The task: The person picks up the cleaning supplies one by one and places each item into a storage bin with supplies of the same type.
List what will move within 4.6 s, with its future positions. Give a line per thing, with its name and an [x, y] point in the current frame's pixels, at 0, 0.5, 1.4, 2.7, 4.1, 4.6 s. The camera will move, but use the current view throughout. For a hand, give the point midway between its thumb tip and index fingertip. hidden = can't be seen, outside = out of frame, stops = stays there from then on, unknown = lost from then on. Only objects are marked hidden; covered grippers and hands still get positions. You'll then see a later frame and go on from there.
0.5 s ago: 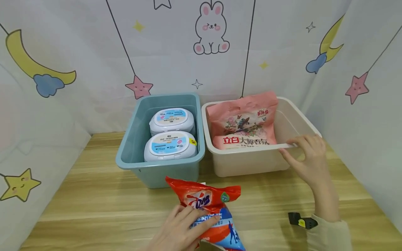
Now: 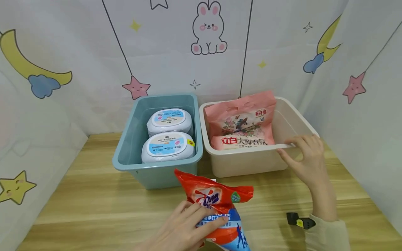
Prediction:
red and blue detergent bag: [217, 211] [227, 204] [239, 195] [246, 157] [245, 114] [246, 115]
left hand: [219, 233] [227, 231] [237, 228] [236, 177] [244, 124] [247, 121]

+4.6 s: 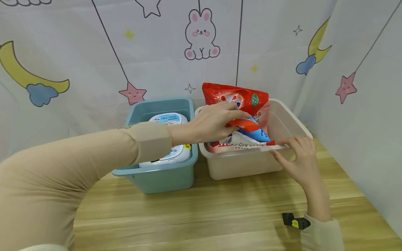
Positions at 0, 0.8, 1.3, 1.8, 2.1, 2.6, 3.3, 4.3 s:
red and blue detergent bag: [239, 116] [240, 120] [236, 127] [235, 129] [234, 130] [234, 131] [230, 133] [229, 135]
left hand: [240, 123] [243, 126] [239, 133] [238, 137] [238, 140] [237, 144] [229, 141] [222, 145]
right hand: [270, 148] [271, 149] [270, 149] [270, 149] [270, 149] [270, 149] [270, 148] [260, 147]

